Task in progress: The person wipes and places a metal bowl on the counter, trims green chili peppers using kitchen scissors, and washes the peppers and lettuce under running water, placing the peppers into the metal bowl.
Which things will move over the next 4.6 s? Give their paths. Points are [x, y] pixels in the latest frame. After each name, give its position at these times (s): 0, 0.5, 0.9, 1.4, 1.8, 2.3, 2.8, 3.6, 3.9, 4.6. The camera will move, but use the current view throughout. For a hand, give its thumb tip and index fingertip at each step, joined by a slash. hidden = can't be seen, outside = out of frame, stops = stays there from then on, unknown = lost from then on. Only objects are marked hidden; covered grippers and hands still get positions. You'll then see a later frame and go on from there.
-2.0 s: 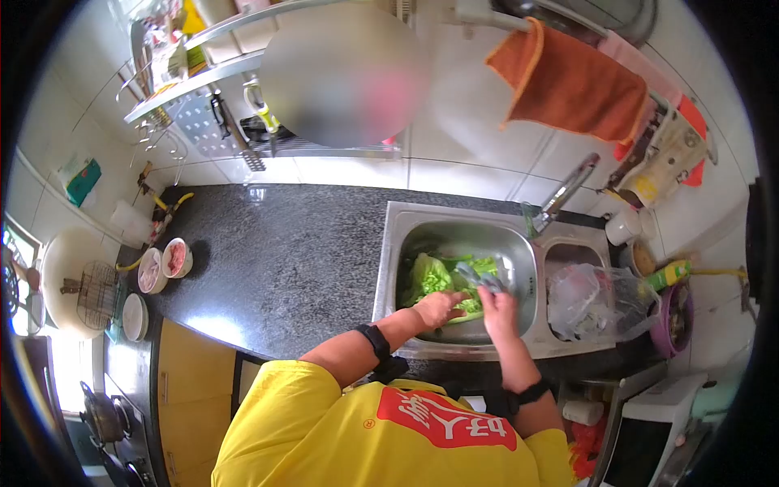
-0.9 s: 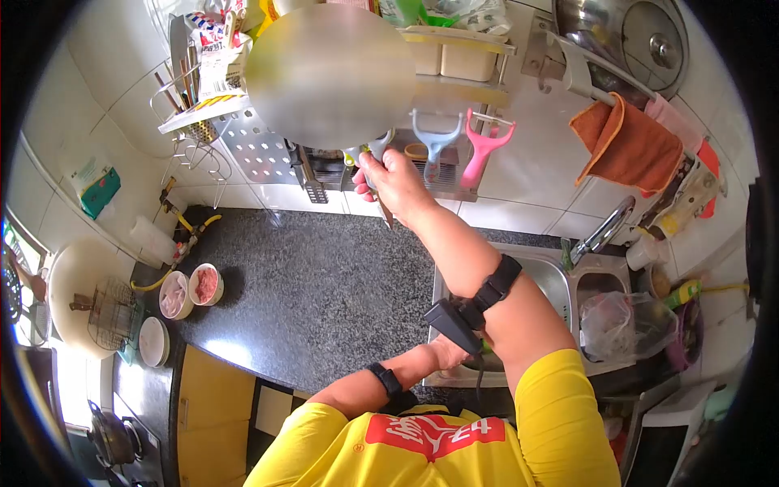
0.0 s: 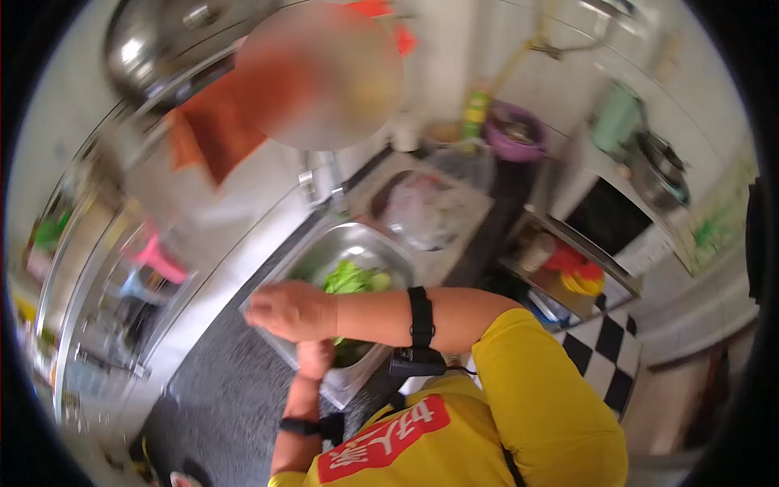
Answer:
stainless steel bowl: hidden [667, 171] [667, 171] [669, 177] [669, 174] [677, 168] [692, 158] [534, 171] [443, 240] [306, 284]
steel pot with utensils: [661, 161] [661, 161] [665, 159] [664, 159] [681, 151] [711, 162] [704, 152] [663, 157] [672, 158] hidden
left hand: [328, 335]/[332, 323] [368, 290]/[360, 282] [630, 174]/[633, 167] [664, 173]/[662, 169] [662, 181]/[661, 175] [672, 169]/[672, 164] [680, 158]/[683, 154] [539, 225]/[548, 214] [453, 316]/[460, 308] [284, 286]/[285, 289]
right hand: [266, 330]/[263, 321] [646, 212]/[649, 204] [682, 179]/[686, 170] [673, 180]/[679, 173] [692, 164]/[696, 157] [719, 175]/[725, 166] [713, 164]/[719, 159] [673, 178]/[676, 165] [653, 181]/[652, 165] [273, 107]/[275, 102]

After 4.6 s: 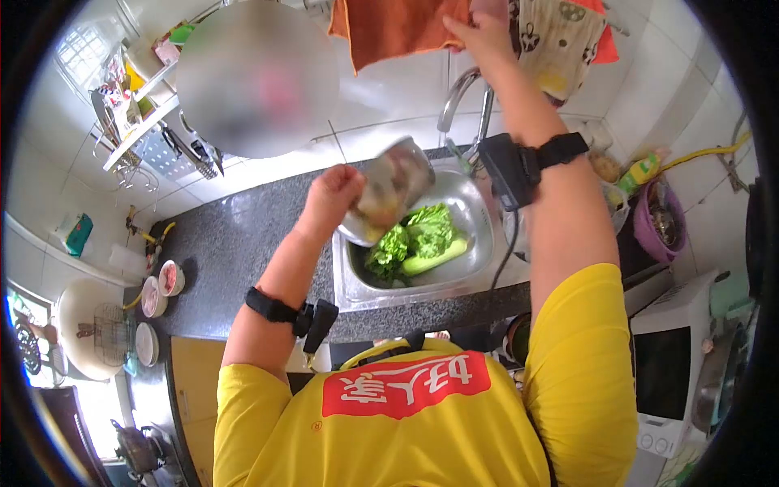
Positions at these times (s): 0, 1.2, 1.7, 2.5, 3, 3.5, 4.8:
stainless steel bowl: [385, 191] [350, 190] [299, 219] [262, 264] stops
orange towel: [399, 27] [398, 173] [372, 234] [448, 42] [420, 18] hidden [430, 13]
left hand: [362, 177]/[362, 181] [310, 188]/[320, 183] [305, 270]/[302, 262] [273, 302]/[269, 302] [288, 260]/[282, 244] [364, 205]/[363, 199] [262, 307]/[252, 302]
right hand: [441, 25]/[449, 25] [394, 148]/[387, 149] [355, 190]/[330, 209] [351, 24]/[364, 8] outside [415, 58]/[411, 18] [426, 267]/[420, 262]

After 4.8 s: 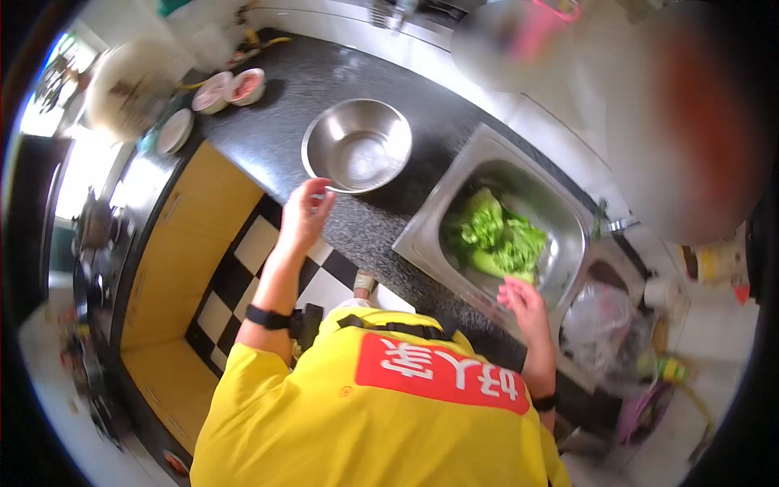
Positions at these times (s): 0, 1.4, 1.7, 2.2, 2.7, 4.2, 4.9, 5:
pale green lettuce head: [480, 223] [483, 244] [523, 286] [527, 292] stops
green chili pepper: hidden hidden [497, 233] [462, 230] [478, 231] hidden [569, 250] [572, 262]
left hand: [335, 196]/[327, 182] [462, 239]/[475, 233] [478, 253]/[484, 245] [459, 226]/[459, 222] [481, 231]/[475, 218] [571, 249]/[584, 244] [562, 240]/[555, 240] [619, 259]/[615, 255]
right hand: [510, 291]/[506, 280] [492, 245]/[513, 231] [533, 286]/[554, 270] [509, 246]/[522, 223] [515, 253]/[531, 227] [559, 249]/[559, 248] [566, 257]/[561, 251] [567, 262]/[565, 255]

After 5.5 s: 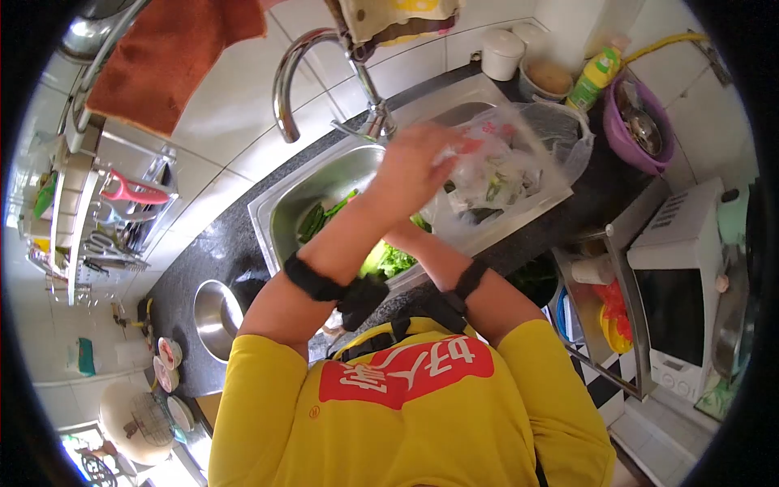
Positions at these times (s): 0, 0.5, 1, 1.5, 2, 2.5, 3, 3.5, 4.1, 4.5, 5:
gray kitchen scissors: [112, 246] [112, 246] [112, 246] [112, 246] [113, 258] [182, 194] [531, 248] [563, 236] [541, 223] [533, 219] [525, 202]
green chili pepper: [333, 216] [320, 221] [304, 244] [289, 265] [275, 261] [260, 259] [445, 134] [508, 136] [518, 141] [508, 156] [497, 159]
left hand: [448, 157]/[456, 137] [323, 235]/[323, 228] [296, 250]/[295, 241] [295, 265]/[298, 256] [282, 281]/[288, 269] [258, 267]/[268, 249] [433, 112]/[454, 115] [499, 115]/[512, 119] [514, 131]/[525, 134] [506, 150]/[513, 149] [497, 161]/[502, 154]
right hand: [359, 217]/[354, 194] [327, 236]/[323, 212] [351, 226]/[346, 212] [104, 268]/[100, 268] [96, 267]/[97, 268] [180, 248]/[148, 212] [564, 325]/[517, 256] [608, 283]/[558, 249] [561, 251]/[542, 235] [551, 234]/[532, 232] [549, 197]/[518, 206]

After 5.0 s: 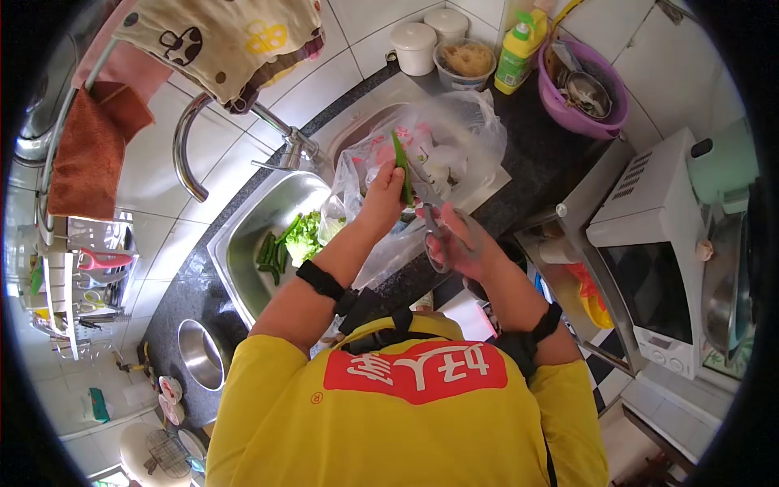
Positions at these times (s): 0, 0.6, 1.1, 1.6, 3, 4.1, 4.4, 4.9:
gray kitchen scissors: [435, 207] [457, 212] [457, 216] [417, 148] [437, 141] [446, 151] [447, 140] [431, 125]
green chili pepper: [402, 167] [385, 156] [409, 178] [392, 161] [413, 147] [418, 152] [421, 147] [397, 149]
left hand: [400, 169]/[408, 160] [382, 168]/[380, 164] [395, 191]/[396, 186] [391, 164]/[396, 153] [395, 169]/[394, 164] [388, 177]/[382, 171] [391, 179]/[388, 165] [391, 171]/[387, 154]
right hand: [448, 201]/[420, 215] [464, 219]/[445, 227] [453, 226]/[450, 231] [389, 174]/[410, 143] [406, 164]/[421, 141] [412, 161]/[432, 142] [418, 155]/[435, 136] [397, 158]/[411, 130]

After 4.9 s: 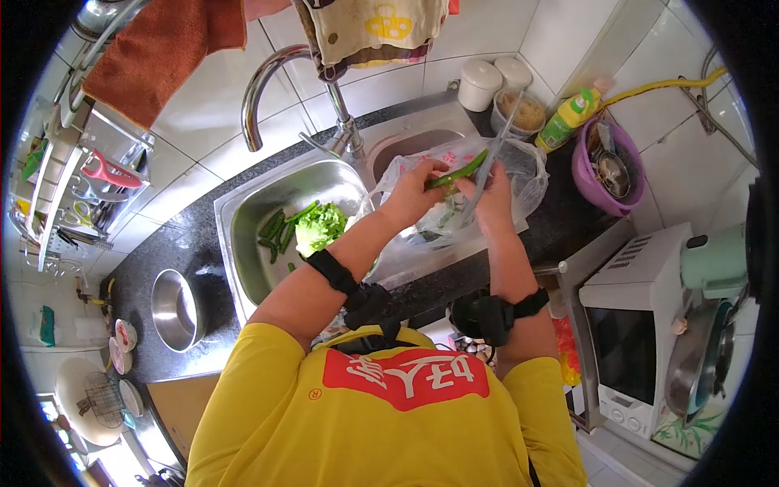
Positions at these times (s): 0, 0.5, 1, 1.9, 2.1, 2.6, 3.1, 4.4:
gray kitchen scissors: [488, 161] [490, 182] [502, 177] [300, 250] [295, 245] [315, 239] [325, 226] [277, 200]
green chili pepper: [459, 172] [476, 177] [475, 179] hidden hidden hidden hidden hidden
left hand: [448, 189]/[446, 173] [455, 195]/[455, 192] [444, 193]/[443, 175] [261, 249]/[263, 244] [258, 207]/[262, 204] [307, 153]/[300, 132] [293, 165]/[305, 166] [276, 219]/[270, 200]
right hand: [459, 179]/[475, 159] [463, 184]/[482, 173] [474, 186]/[492, 170] [292, 257]/[301, 259] [299, 244]/[298, 257] [322, 232]/[314, 255] [332, 220]/[323, 243] [282, 180]/[280, 199]

